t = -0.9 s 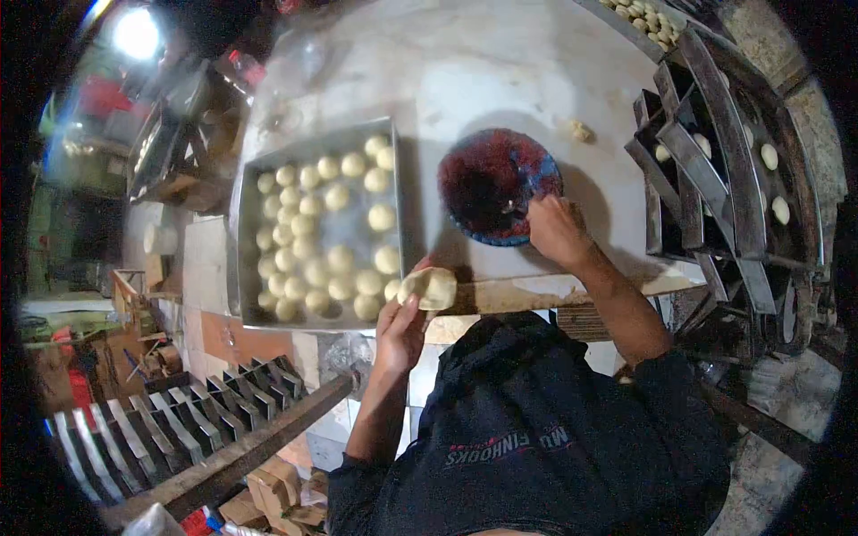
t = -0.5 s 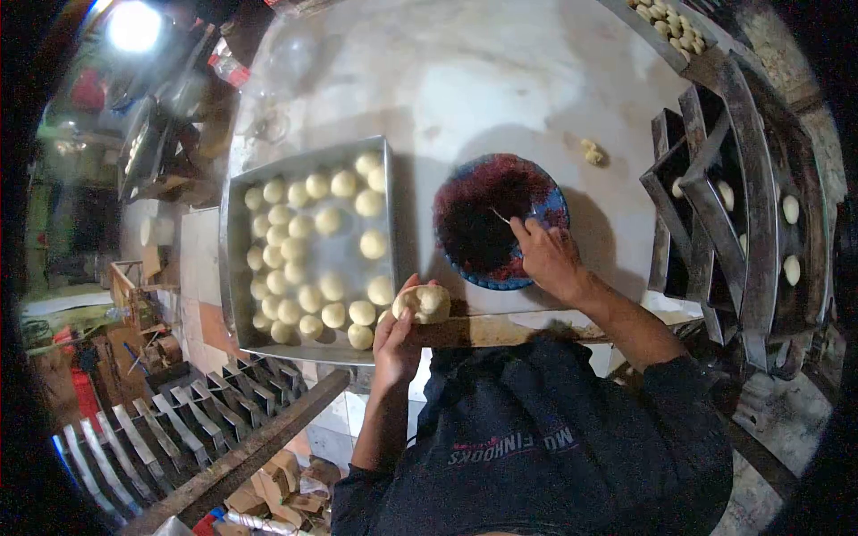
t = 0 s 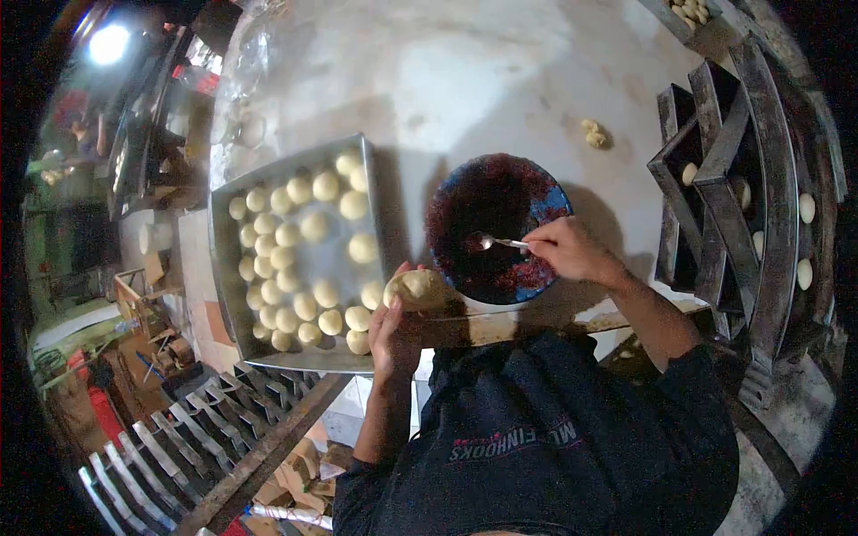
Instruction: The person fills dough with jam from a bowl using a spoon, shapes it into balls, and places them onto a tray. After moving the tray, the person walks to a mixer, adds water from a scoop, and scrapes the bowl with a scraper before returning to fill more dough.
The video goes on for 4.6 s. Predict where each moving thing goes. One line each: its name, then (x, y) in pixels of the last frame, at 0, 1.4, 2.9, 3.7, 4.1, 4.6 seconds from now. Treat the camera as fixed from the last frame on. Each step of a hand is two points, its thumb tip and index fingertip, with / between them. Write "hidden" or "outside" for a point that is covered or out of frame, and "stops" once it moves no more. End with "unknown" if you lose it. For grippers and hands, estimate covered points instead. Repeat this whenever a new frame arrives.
metal spoon: (507, 243) (551, 280) stops
pale dough ball: (416, 289) (386, 501) (783, 427) (791, 134) (799, 143) (799, 143)
pale dough ball: (315, 226) (315, 226) (315, 226) (315, 226) (315, 229) (534, 342)
left hand: (396, 293)/(410, 262) (395, 521)/(365, 478) (809, 409)/(801, 407) (663, 437)/(676, 403) (325, 229)/(311, 239) (539, 358)/(489, 307)
right hand: (531, 243)/(524, 241) (406, 512)/(404, 517) (779, 442)/(799, 427) (791, 142)/(788, 110) (787, 353)/(804, 319) (582, 371)/(579, 327)

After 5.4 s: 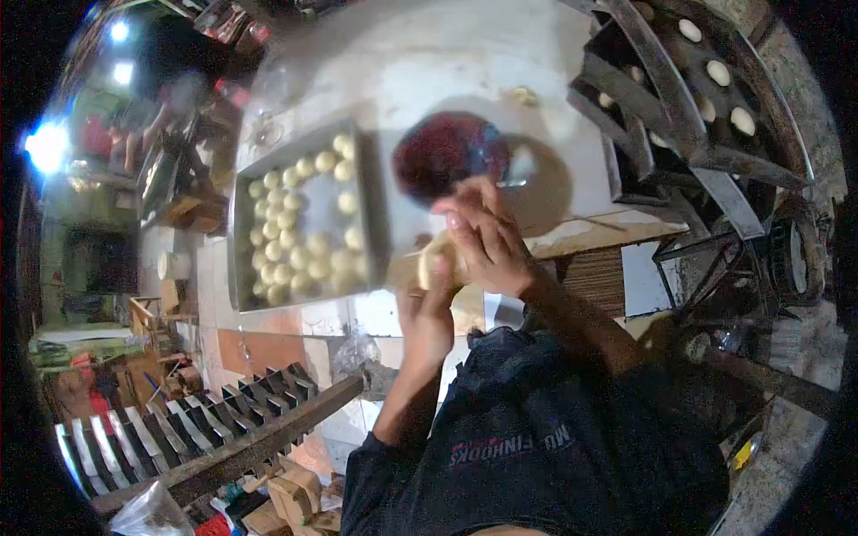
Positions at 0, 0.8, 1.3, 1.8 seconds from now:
metal spoon: (509, 184) (474, 170) (449, 177) (445, 180)
pale dough ball: (441, 264) (368, 250) (434, 233) (408, 174)
left hand: (438, 255)/(452, 240) (347, 245)/(366, 226) (407, 223)/(430, 221) (380, 168)/(402, 160)
right hand: (454, 215)/(447, 207) (482, 183)/(476, 175) (460, 169)/(462, 174) (483, 177)/(460, 166)

